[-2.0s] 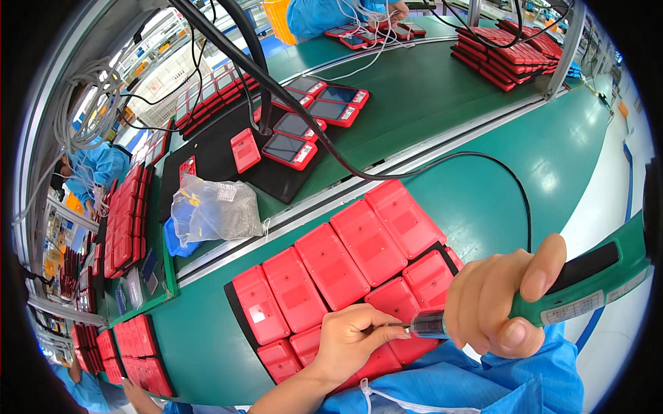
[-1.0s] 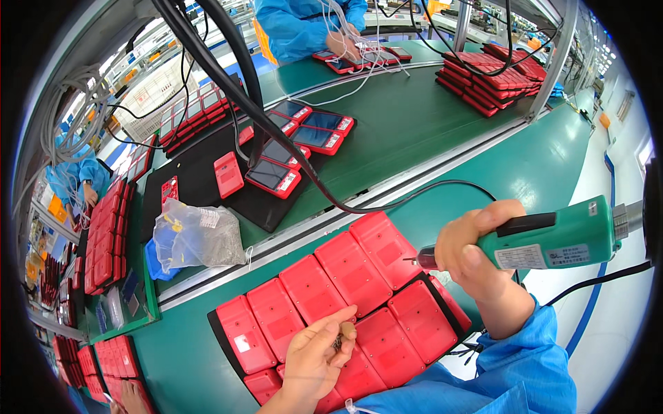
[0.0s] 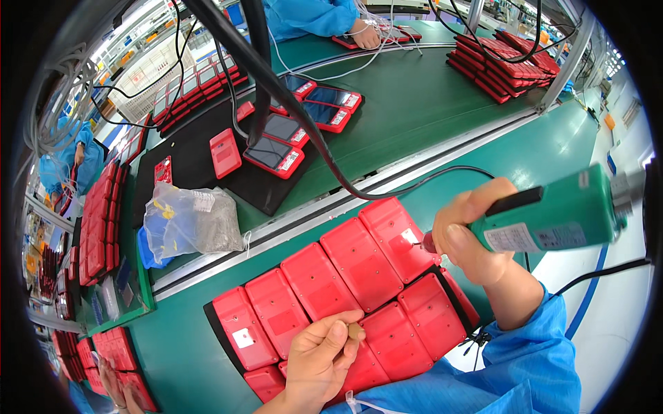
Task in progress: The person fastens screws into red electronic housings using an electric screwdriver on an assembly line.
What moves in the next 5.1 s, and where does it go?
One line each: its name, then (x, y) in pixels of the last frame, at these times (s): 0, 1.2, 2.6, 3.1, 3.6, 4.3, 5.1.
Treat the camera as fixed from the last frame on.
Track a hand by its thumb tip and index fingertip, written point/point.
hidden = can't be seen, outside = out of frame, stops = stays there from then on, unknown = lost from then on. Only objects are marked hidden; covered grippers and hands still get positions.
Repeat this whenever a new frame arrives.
green electric screwdriver: (523, 221) (562, 400) (449, 334) (441, 335) (504, 364) outside (464, 357)
handful of small screws: (340, 350) hidden (312, 390) (305, 392) (319, 395) (339, 398) hidden
left hand: (336, 325)/(355, 314) (322, 332)/(349, 342) (293, 364)/(310, 367) (292, 363)/(316, 368) (337, 379)/(360, 379) (331, 364)/(354, 375) (333, 372)/(354, 384)
right hand: (444, 234)/(462, 208) outside/(525, 389) (360, 328)/(352, 305) (347, 344)/(340, 313) (457, 401)/(480, 337) outside (381, 357)/(392, 337)

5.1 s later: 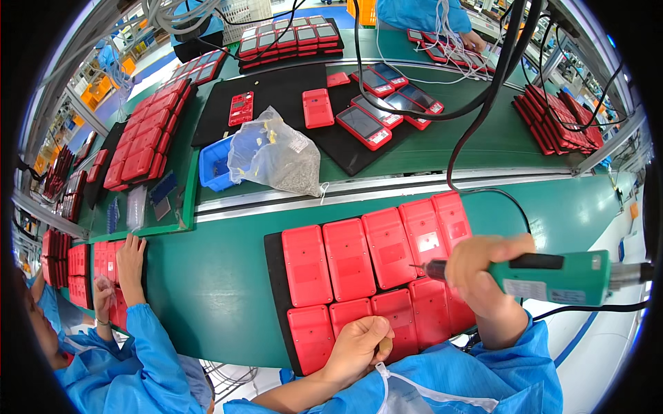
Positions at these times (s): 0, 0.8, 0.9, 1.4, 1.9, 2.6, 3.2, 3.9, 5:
green electric screwdriver: (528, 276) (493, 304) (491, 306) (486, 302) (491, 245) (542, 330) (528, 347) (461, 292) (443, 265)
handful of small screws: hidden hidden hidden hidden hidden hidden (363, 337) (346, 340) hidden
left hand: (382, 319)/(393, 334) (384, 314)/(400, 326) (385, 316)/(402, 325) (389, 322)/(404, 323) (387, 320)/(404, 315) (361, 300)/(381, 308) (362, 302)/(380, 318) (338, 318)/(355, 310) (327, 320)/(343, 312)
right hand: (471, 282)/(499, 255) (427, 288)/(442, 276) (425, 291)/(441, 279) (424, 292)/(437, 279) (428, 253)/(437, 246) (477, 340)/(518, 310) (452, 358)/(490, 336) (392, 290)/(399, 268) (371, 268)/(370, 256)

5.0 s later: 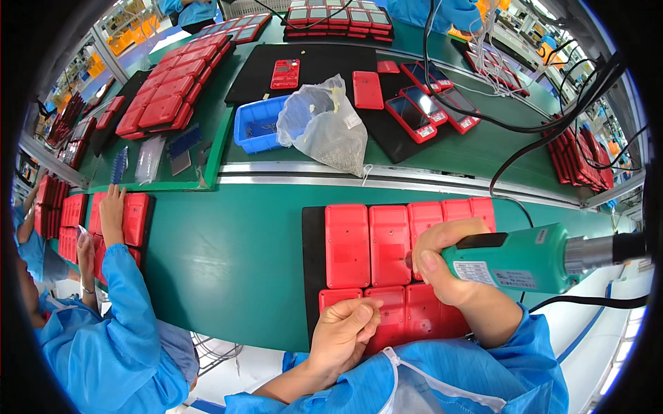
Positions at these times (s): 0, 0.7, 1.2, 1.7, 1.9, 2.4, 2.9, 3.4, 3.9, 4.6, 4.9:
green electric screwdriver: (495, 260) (562, 334) (570, 344) (560, 355) (558, 359) (552, 364) (499, 290) (449, 242) (438, 242) (439, 263) (443, 267)
handful of small screws: hidden hidden hidden hidden hidden hidden hidden (310, 325) (295, 318) (286, 317) (291, 323)
left hand: (362, 306)/(377, 299) (359, 301)/(381, 301) (374, 301)/(388, 298) (369, 303)/(386, 317) (374, 303)/(390, 320) (378, 307)/(395, 318) (310, 315)/(319, 301) (294, 307)/(304, 300) (282, 305)/(286, 297) (277, 303)/(284, 289) (281, 298)/(291, 291)
right hand: (425, 255)/(430, 243) (508, 346)/(550, 312) (523, 360)/(562, 329) (520, 370)/(548, 338) (515, 373)/(544, 344) (507, 383)/(537, 354) (421, 293)/(437, 270) (373, 256)/(381, 227) (366, 253)/(370, 226) (363, 257)/(375, 243) (367, 256)/(379, 240)

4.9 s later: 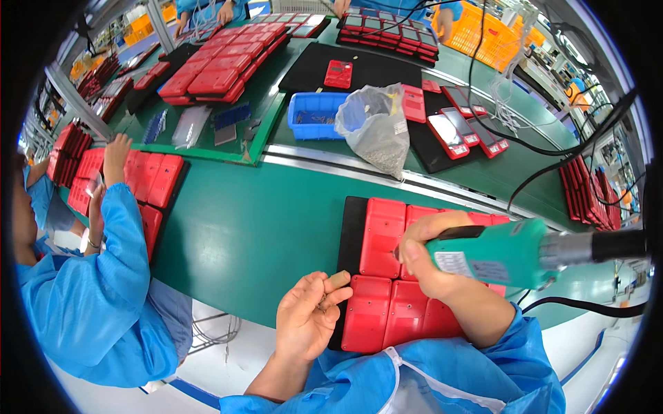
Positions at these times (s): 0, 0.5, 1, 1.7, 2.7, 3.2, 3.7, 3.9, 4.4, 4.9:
green electric screwdriver: (479, 256) (544, 293) (516, 307) (581, 348) (564, 390) (561, 397) (557, 397) (556, 397) (564, 360) (562, 350)
handful of small screws: (321, 304) hidden hidden hidden hidden hidden hidden hidden (440, 376) (436, 375)
left hand: (315, 278)/(326, 273) (321, 288)/(334, 307) (337, 295)/(336, 290) (459, 302)/(470, 309) (455, 352)/(459, 359) (458, 355)/(459, 364) (461, 355)/(461, 366) (459, 353)/(463, 360) (446, 354)/(456, 363) (450, 359)/(458, 359)
right hand: (414, 241)/(430, 226) (506, 283)/(524, 269) (470, 291)/(488, 278) (562, 344)/(578, 330) (551, 397)/(563, 386) (539, 402)/(558, 393) (536, 404)/(553, 393) (533, 402)/(552, 391) (543, 345)/(561, 338) (537, 333)/(552, 327)

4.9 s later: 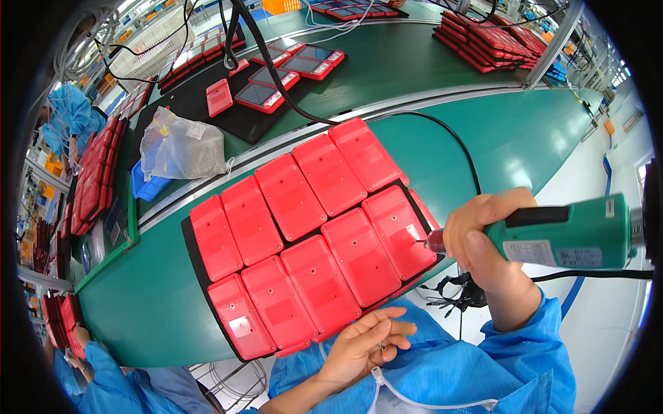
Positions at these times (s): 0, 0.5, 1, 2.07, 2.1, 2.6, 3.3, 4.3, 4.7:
green electric screwdriver: (539, 237) (531, 214) (571, 326) (522, 313) (520, 314) (489, 339) (484, 316) (502, 246) (511, 387)
left hand: (384, 319)/(403, 312) (386, 317)/(401, 320) (370, 309)/(389, 316) (373, 315)/(393, 312) (372, 314)/(393, 313) (372, 321)/(394, 313) (365, 324)/(392, 329) (352, 331)/(368, 329) (336, 328)/(360, 333)
right hand: (466, 237)/(487, 212) (458, 218)/(473, 213) (509, 347)/(545, 305) (437, 304)/(470, 282) (435, 304)/(467, 282) (413, 321)/(434, 310) (405, 308)/(418, 299) (421, 270)/(436, 191) (440, 396)/(484, 378)

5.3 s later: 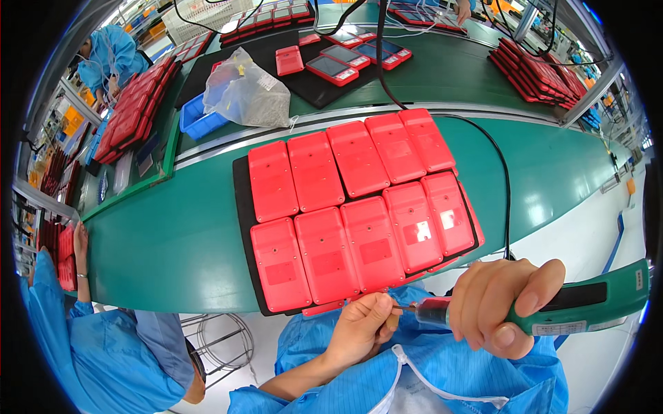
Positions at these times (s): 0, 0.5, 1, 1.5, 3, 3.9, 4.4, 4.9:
green electric screwdriver: (554, 308) (535, 284) (510, 286) (491, 261) (488, 361) (460, 374) (445, 331) (406, 302)
left hand: (382, 296)/(399, 311) (378, 299)/(401, 295) (373, 304)/(393, 313) (373, 306)/(395, 301) (355, 303)/(374, 315) (350, 297)/(374, 309) (349, 313)/(373, 308) (338, 318)/(364, 320)
right hand: (480, 338)/(526, 299) (468, 292)/(510, 259) (435, 291)/(464, 260) (411, 267)/(440, 242) (427, 378)/(463, 350) (403, 385)/(433, 364) (379, 321)/(412, 298) (352, 311)/(357, 283)

